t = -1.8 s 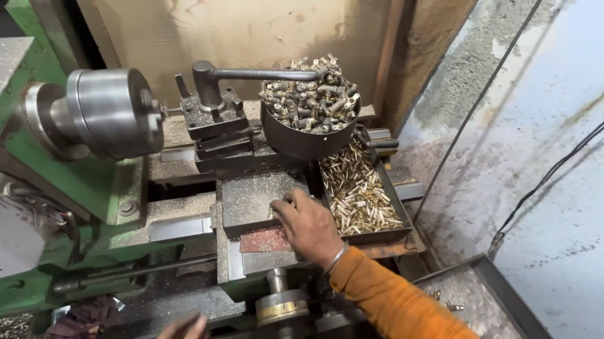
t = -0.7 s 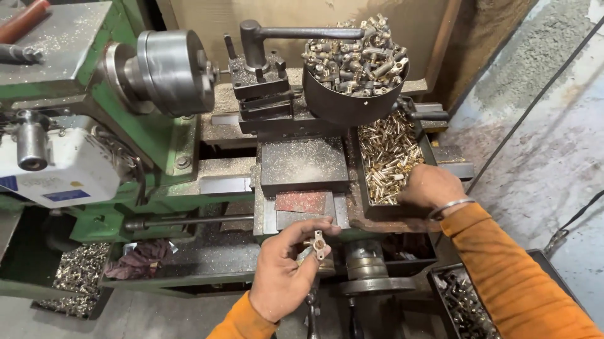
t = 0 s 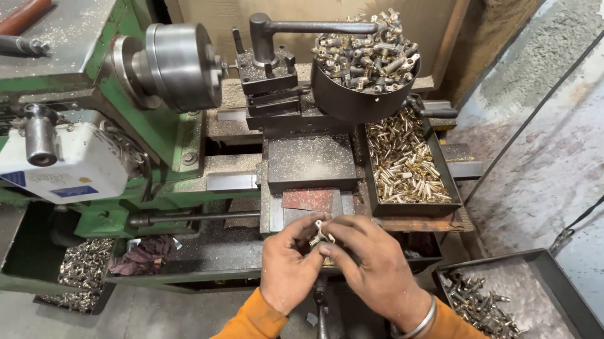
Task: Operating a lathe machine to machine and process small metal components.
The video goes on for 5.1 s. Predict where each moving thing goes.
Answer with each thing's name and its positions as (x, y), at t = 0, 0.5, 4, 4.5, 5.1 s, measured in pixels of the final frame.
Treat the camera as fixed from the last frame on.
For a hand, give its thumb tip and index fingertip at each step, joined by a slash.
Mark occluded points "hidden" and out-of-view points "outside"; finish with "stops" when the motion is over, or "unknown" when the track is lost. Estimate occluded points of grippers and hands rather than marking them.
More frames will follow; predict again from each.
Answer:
small flanged metal fitting: (319, 234) (325, 177) hidden hidden hidden
steel power switch lever: (40, 137) (40, 137) outside (15, 133) (10, 149)
left hand: (327, 243)/(324, 217) (292, 249)/(283, 226) (22, 144)/(10, 156) (39, 117)/outside (170, 98)/(169, 32)
right hand: (326, 248)/(327, 225) (326, 179)/(324, 167) unknown

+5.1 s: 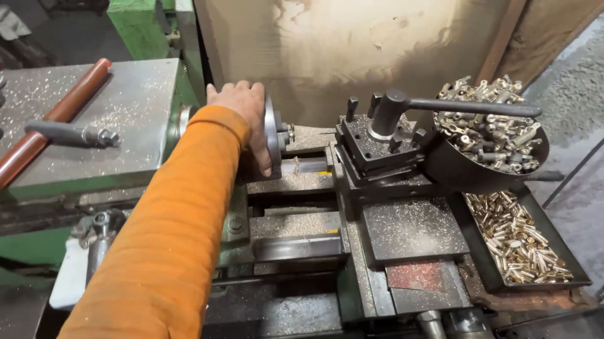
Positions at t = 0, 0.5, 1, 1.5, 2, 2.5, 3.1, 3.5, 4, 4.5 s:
small flanged metal fitting: (289, 133) (289, 133) (289, 133) (289, 133) (289, 133) (342, 183) (417, 252) stops
small flanged metal fitting: hidden hidden hidden hidden hidden hidden hidden (533, 127) outside (290, 173)
chuck key with red handle: (50, 125) (50, 125) (60, 141) (214, 81) (226, 97) (229, 86) (220, 99) (235, 112) (235, 122) (234, 113)
round steel lathe chuck: (259, 135) (240, 140) (241, 148) (230, 144) (242, 150) stops
left hand: (264, 173)/(255, 95) (264, 181)/(254, 89) (262, 156)/(260, 98) (228, 176)/(214, 112) (232, 123)/(182, 118) (393, 169)/(364, 143) (262, 63)/(224, 61) (270, 77)/(215, 25) (267, 79)/(199, 15) (261, 75)/(211, 40)
right hand: outside/(499, 320) (225, 260)/(222, 246) (49, 171)/(49, 142) (199, 106)/(222, 83) (235, 88)/(245, 88) (283, 152)/(277, 156) (407, 258)/(420, 244) (518, 131)/(521, 114) (589, 131)/(584, 125) (299, 166)/(295, 168)

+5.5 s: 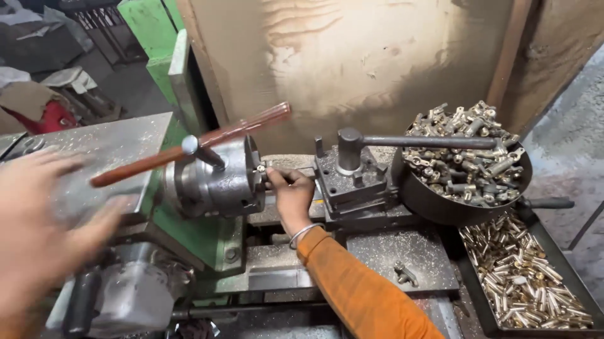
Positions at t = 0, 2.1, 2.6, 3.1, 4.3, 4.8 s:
small flanged metal fitting: (263, 172) (263, 152) stops
steel power switch lever: (84, 299) (68, 293) (95, 287) hidden (108, 327) (108, 327)
lathe carriage with tool post: (401, 262) (401, 262) (401, 262) (401, 262) (388, 252) (385, 250)
left hand: (115, 212)/(88, 162) (109, 282)/(97, 265) (102, 283)/(109, 261) outside outside outside

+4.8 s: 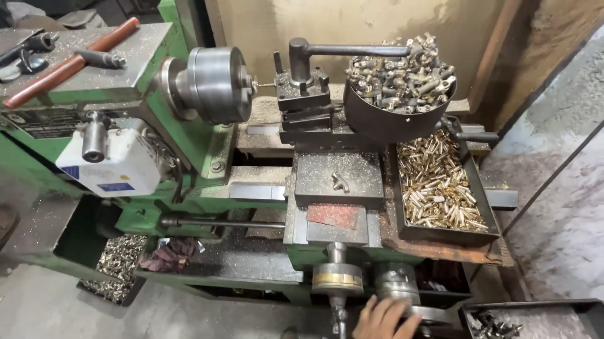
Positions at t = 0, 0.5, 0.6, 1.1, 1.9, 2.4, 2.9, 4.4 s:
steel carriage handwheel: (415, 314) (418, 321) (413, 322) (405, 320) (404, 323) (413, 320) (400, 324) (413, 320)
left hand: (383, 329)/(379, 308) (391, 324)/(385, 296) (381, 321)/(373, 298) outside/(361, 296) outside/(359, 324) outside/(384, 303) (369, 337)/(363, 321) (356, 331)/(335, 312)

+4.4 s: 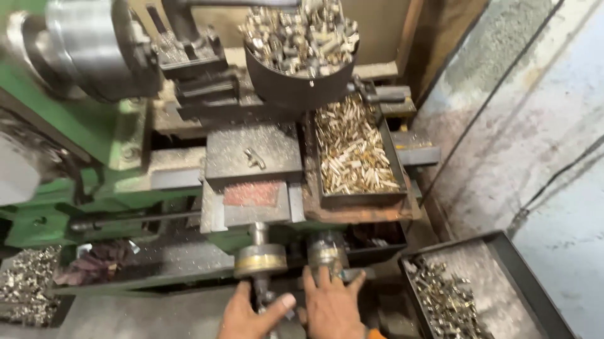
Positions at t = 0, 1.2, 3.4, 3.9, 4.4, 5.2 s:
small flanged metal fitting: (254, 158) (254, 158) (254, 158) (256, 155) (264, 157) (265, 227)
steel carriage handwheel: (335, 278) (352, 278) (341, 275) stops
lathe carriage with tool post: (253, 151) (268, 151) stops
left hand: (285, 299)/(267, 283) (275, 304)/(242, 232) unknown
right hand: (303, 314)/(311, 267) (343, 316)/(355, 326) unknown

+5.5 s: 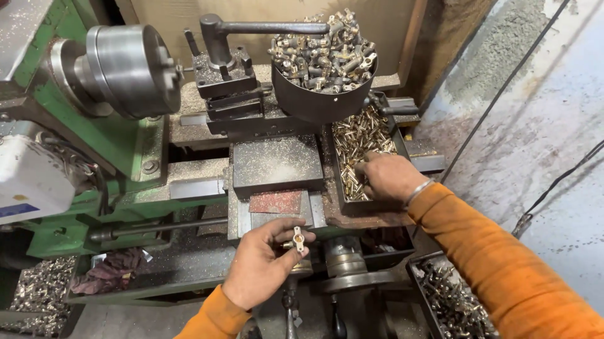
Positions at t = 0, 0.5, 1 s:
right hand: (368, 185)/(360, 170) (367, 181)/(373, 176) (299, 239)/(306, 220)

